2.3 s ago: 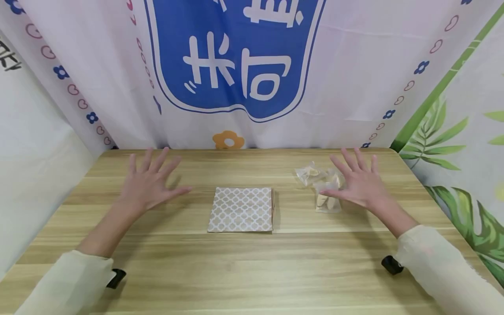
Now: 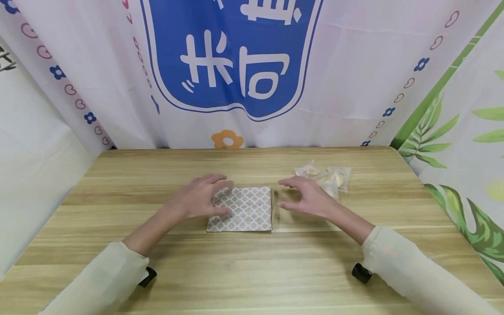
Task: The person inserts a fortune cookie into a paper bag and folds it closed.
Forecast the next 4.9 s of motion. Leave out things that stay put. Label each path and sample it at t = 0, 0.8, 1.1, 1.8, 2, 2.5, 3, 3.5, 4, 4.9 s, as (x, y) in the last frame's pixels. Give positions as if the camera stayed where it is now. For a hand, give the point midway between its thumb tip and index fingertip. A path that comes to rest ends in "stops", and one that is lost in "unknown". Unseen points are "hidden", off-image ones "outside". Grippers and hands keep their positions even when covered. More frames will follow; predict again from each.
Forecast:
left hand: (226, 198) (233, 207) (232, 207) unknown
right hand: (272, 193) (263, 203) (265, 205) (264, 205) (263, 206) (260, 207) (261, 206) (261, 204) (261, 202) (263, 199)

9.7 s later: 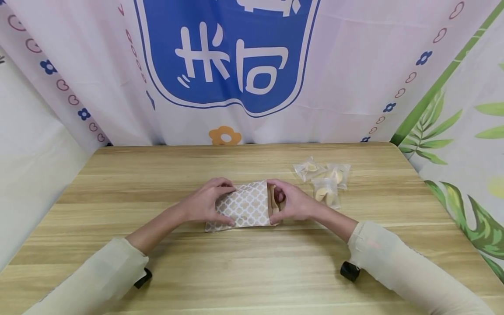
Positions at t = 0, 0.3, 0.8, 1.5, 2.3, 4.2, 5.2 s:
wrapped fortune cookie: (326, 193) (326, 193) (326, 193) (326, 193) (326, 193) (322, 194) (306, 193)
right hand: (261, 201) (261, 199) (266, 200) (280, 191) (306, 181) (317, 193) (301, 192)

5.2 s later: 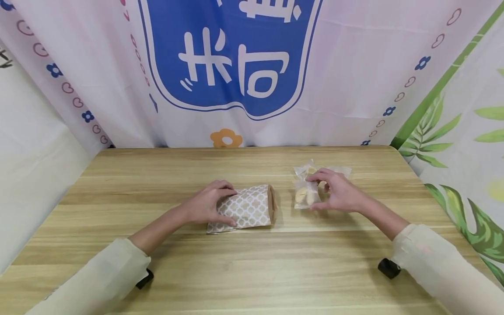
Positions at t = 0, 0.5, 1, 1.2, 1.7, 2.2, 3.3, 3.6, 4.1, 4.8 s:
wrapped fortune cookie: (306, 195) (300, 195) (293, 198) (290, 198) (286, 200) (284, 201) (281, 201) (280, 200) (275, 202) (274, 204)
right hand: (301, 195) (295, 195) (288, 198) (286, 198) (280, 200) (279, 200) (276, 197) (274, 197) (270, 200) (268, 203)

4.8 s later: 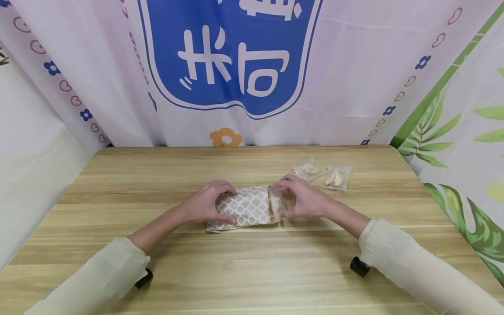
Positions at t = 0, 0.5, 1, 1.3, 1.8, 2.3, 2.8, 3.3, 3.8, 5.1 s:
right hand: (268, 202) (264, 203) (263, 203) (263, 203) (262, 202) (260, 204) (260, 201) (272, 198) (285, 185) (297, 166)

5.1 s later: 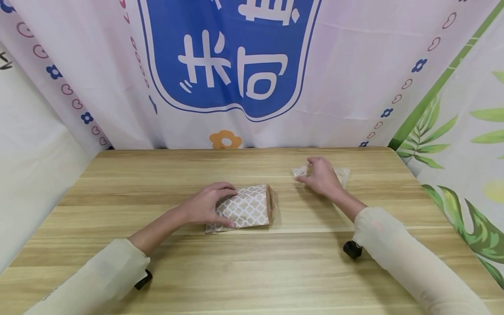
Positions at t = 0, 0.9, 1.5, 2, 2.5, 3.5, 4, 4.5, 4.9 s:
wrapped fortune cookie: (304, 172) (299, 180) (298, 180) (299, 180) (299, 180) (294, 185) (291, 188) (287, 192) (285, 195)
right hand: (296, 168) (288, 180) (290, 180) (292, 181) (292, 183) (289, 185) (286, 188) (282, 192) (279, 195)

